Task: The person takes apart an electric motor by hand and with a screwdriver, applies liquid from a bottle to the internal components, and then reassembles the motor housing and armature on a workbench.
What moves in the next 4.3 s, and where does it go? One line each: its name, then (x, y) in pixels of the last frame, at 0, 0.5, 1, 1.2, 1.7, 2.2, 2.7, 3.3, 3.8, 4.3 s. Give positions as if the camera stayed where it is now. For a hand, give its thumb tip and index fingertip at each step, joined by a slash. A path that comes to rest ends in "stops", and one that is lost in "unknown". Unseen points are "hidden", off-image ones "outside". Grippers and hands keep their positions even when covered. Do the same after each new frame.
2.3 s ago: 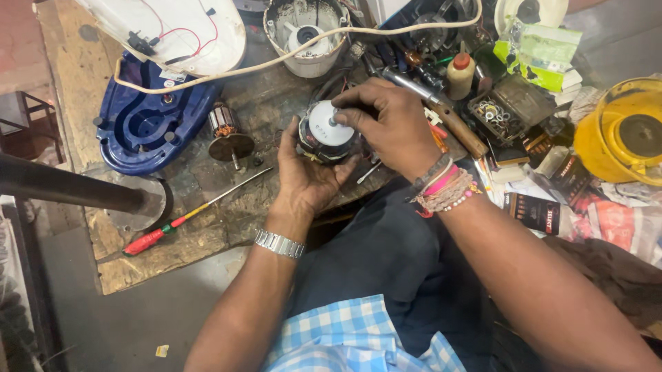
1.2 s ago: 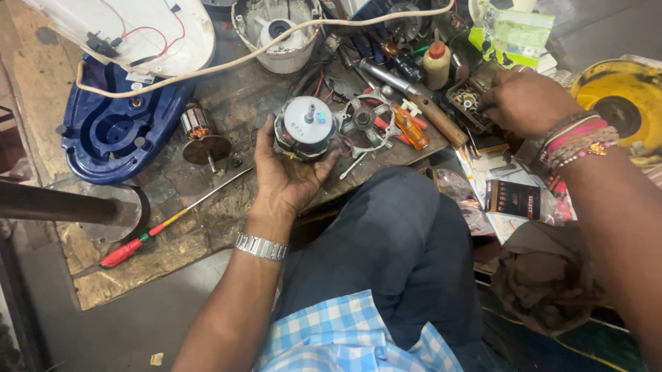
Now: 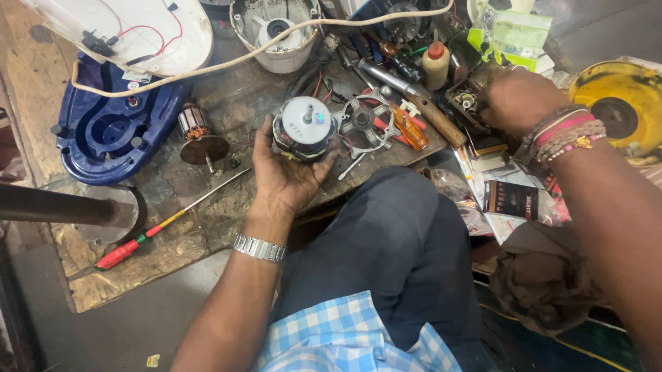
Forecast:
small washer: hidden (349, 98) (306, 109) (305, 110) hidden hidden hidden hidden hidden hidden
right hand: (486, 116)/(499, 94) (359, 102)/(361, 90) (312, 116)/(307, 70) (309, 115)/(298, 61) (315, 117)/(286, 59) (318, 123)/(319, 114) (315, 116)/(316, 112) (316, 118)/(317, 114) (336, 108)/(325, 90) (323, 118)/(322, 118)

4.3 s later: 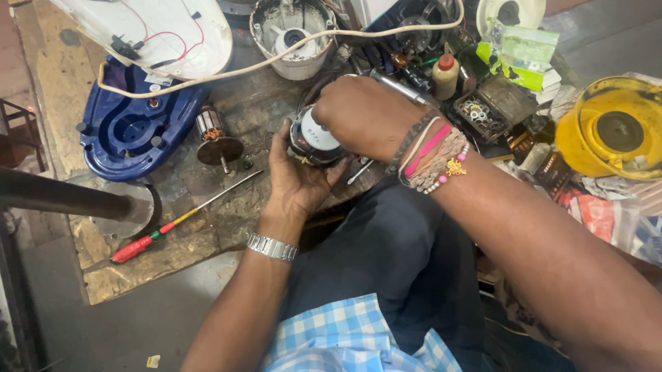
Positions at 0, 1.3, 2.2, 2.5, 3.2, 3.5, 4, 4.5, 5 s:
metal motor end bracket: (366, 136) (366, 136) (366, 136) (366, 136) (366, 136) (365, 135) (364, 132) (363, 131) (340, 92)
small washer: hidden hidden hidden (376, 95) (325, 117) (322, 124) hidden hidden hidden
right hand: (336, 123)/(335, 123) (485, 122)/(475, 113) (501, 80)/(496, 82) (385, 95)/(379, 84) (334, 125)/(328, 106) (329, 132)/(328, 111) (331, 135)/(325, 115) (379, 144)/(377, 107) (366, 117)/(384, 74)

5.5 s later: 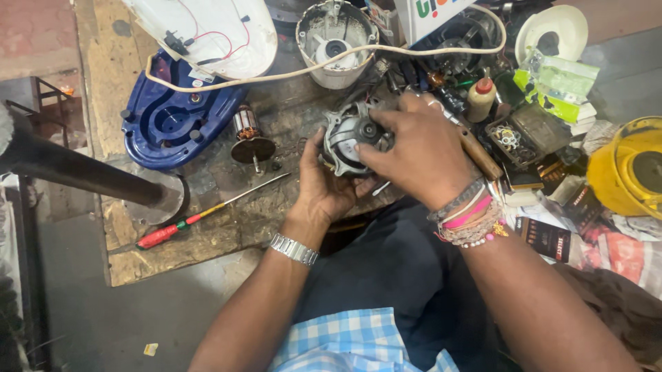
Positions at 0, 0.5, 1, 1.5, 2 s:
electric motor with white fan disc: (350, 145) (352, 149) (355, 152) (336, 138) (336, 143)
metal motor end bracket: (361, 134) (357, 143) (360, 148) (372, 152) (370, 156)
left hand: (319, 130)/(357, 132) (320, 131)/(359, 134) (324, 133)/(359, 132) (349, 152)/(319, 124) (345, 155)/(315, 124)
right hand: (361, 150)/(376, 115) (355, 157)/(364, 117) (367, 165)/(375, 124) (381, 169)/(392, 152) (378, 173)/(392, 154)

